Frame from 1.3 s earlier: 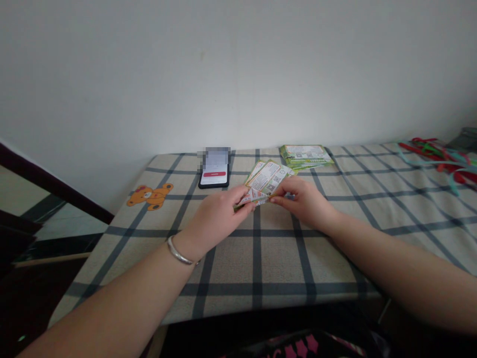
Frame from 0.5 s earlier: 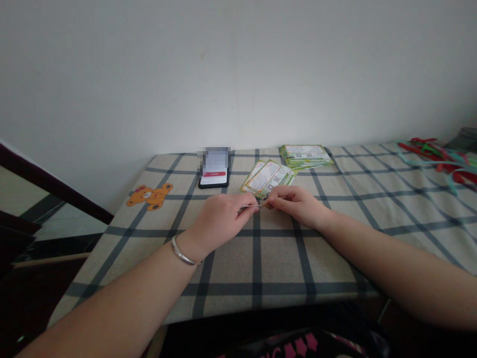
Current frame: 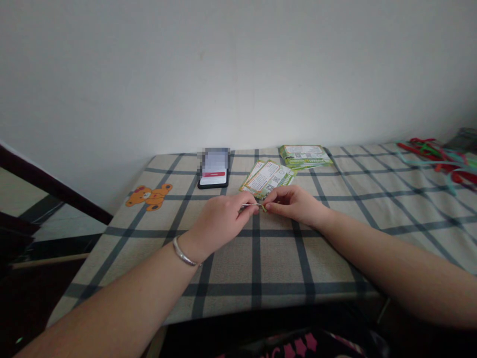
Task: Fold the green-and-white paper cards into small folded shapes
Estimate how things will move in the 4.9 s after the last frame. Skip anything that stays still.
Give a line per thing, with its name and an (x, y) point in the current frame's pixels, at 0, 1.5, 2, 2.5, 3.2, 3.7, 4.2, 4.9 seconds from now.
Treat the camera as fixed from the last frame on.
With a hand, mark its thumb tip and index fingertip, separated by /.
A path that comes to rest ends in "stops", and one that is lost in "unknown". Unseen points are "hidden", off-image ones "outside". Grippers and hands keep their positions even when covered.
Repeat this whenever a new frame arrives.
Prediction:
folded green-and-white paper card: (259, 205) (259, 207) (258, 204) (259, 196) (259, 193) (255, 201) stops
left hand: (253, 208)/(253, 211) (257, 206)/(258, 211) (254, 204)/(257, 209) (252, 200)/(251, 199) (248, 198)/(256, 193) (242, 197)/(255, 191) (249, 201)/(255, 197) (253, 203)/(255, 203)
right hand: (264, 209)/(264, 209) (268, 209)/(269, 210) (271, 208)/(267, 206) (276, 194)/(274, 195) (272, 198)/(271, 199) (269, 200)/(266, 199) (264, 210)/(259, 206) (267, 204)/(267, 205)

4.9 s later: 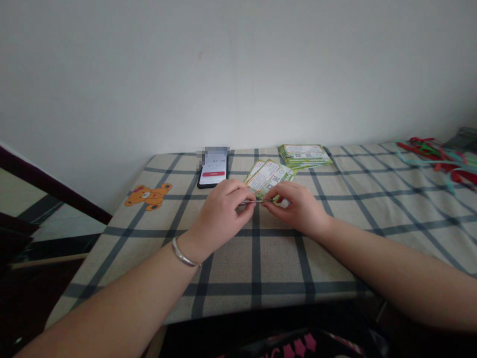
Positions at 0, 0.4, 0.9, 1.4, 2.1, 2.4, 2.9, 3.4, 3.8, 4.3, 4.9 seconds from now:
left hand: (252, 203)/(254, 203) (254, 204)/(253, 206) (254, 202)/(254, 204) (255, 203)/(256, 207) (256, 206)/(257, 209) (258, 206)/(259, 210) (257, 206)/(257, 210) (255, 205)/(255, 209) (253, 202)/(255, 207) (254, 201)/(257, 202) (245, 194)/(249, 187)
right hand: (266, 203)/(267, 204) (265, 206)/(267, 206) (264, 205)/(268, 204) (263, 206)/(263, 206) (267, 208)/(265, 209) (265, 207)/(266, 209) (266, 208)/(265, 209) (269, 207)/(267, 207) (269, 204)/(265, 203) (264, 201)/(265, 203) (267, 195)/(269, 192)

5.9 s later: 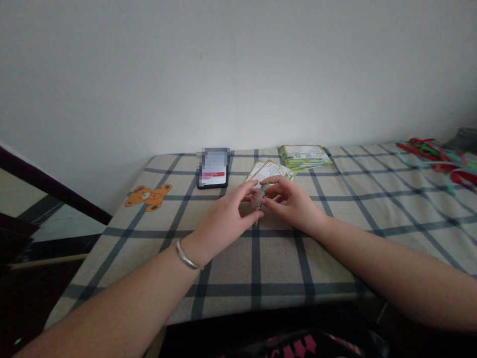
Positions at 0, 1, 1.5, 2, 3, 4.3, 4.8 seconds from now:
left hand: (260, 214)/(259, 182) (252, 203)/(259, 188) (250, 203)/(259, 192) (251, 205)/(260, 201) (248, 211)/(258, 207) (250, 204)/(256, 196) (243, 204)/(249, 200)
right hand: (262, 203)/(260, 186) (269, 196)/(257, 188) (270, 197)/(257, 191) (269, 203)/(256, 206) (267, 211)/(254, 214) (265, 200)/(267, 197) (265, 205)/(264, 211)

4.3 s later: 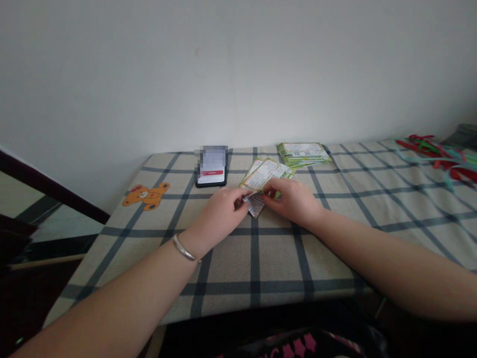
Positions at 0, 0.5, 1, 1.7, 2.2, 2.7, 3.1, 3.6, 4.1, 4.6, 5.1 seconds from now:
left hand: (248, 202)/(254, 194) (242, 202)/(248, 198) (243, 203)/(248, 200) (244, 206)/(247, 205) (243, 208)/(246, 208) (252, 215)/(252, 206) (254, 215)/(253, 205) (247, 210)/(253, 205) (241, 207)/(253, 206) (247, 209)/(252, 206) (245, 206)/(249, 204)
right hand: (264, 198)/(266, 195) (264, 203)/(262, 209) (265, 206)/(257, 208) (263, 213)/(250, 213) (262, 213)/(251, 214) (265, 208)/(256, 211) (266, 204)/(261, 205) stops

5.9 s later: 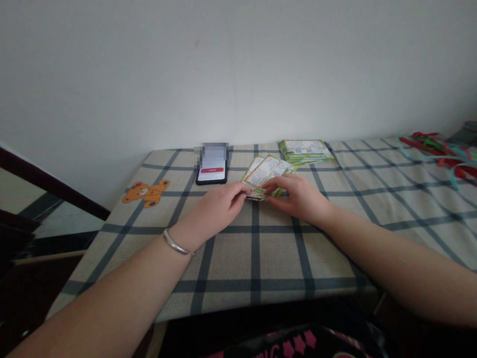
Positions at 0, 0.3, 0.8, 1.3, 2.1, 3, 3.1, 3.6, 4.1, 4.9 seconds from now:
left hand: (245, 196)/(250, 195) (248, 193)/(247, 195) (248, 193)/(248, 194) (245, 194)/(246, 193) (253, 197)/(253, 188) (252, 197)/(245, 196) (252, 196)/(247, 188) (258, 202)/(260, 189) (257, 200)/(259, 189) (251, 198)/(262, 188)
right hand: (268, 200)/(264, 190) (268, 198)/(266, 195) (266, 198)/(263, 199) (263, 202)/(259, 204) (270, 193)/(268, 195) (264, 195)/(270, 200) (264, 194)/(269, 199) (262, 195)/(271, 201) (261, 196)/(268, 202) (263, 195)/(270, 197)

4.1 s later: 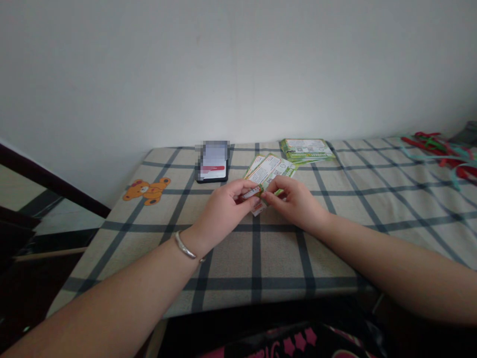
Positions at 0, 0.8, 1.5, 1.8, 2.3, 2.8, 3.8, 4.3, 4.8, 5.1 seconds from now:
left hand: (259, 199)/(260, 188) (252, 196)/(264, 187) (261, 206)/(257, 210) (259, 200)/(261, 205) (253, 194)/(262, 191) (255, 194)/(259, 197) (252, 191)/(259, 194) (252, 195)/(258, 195) stops

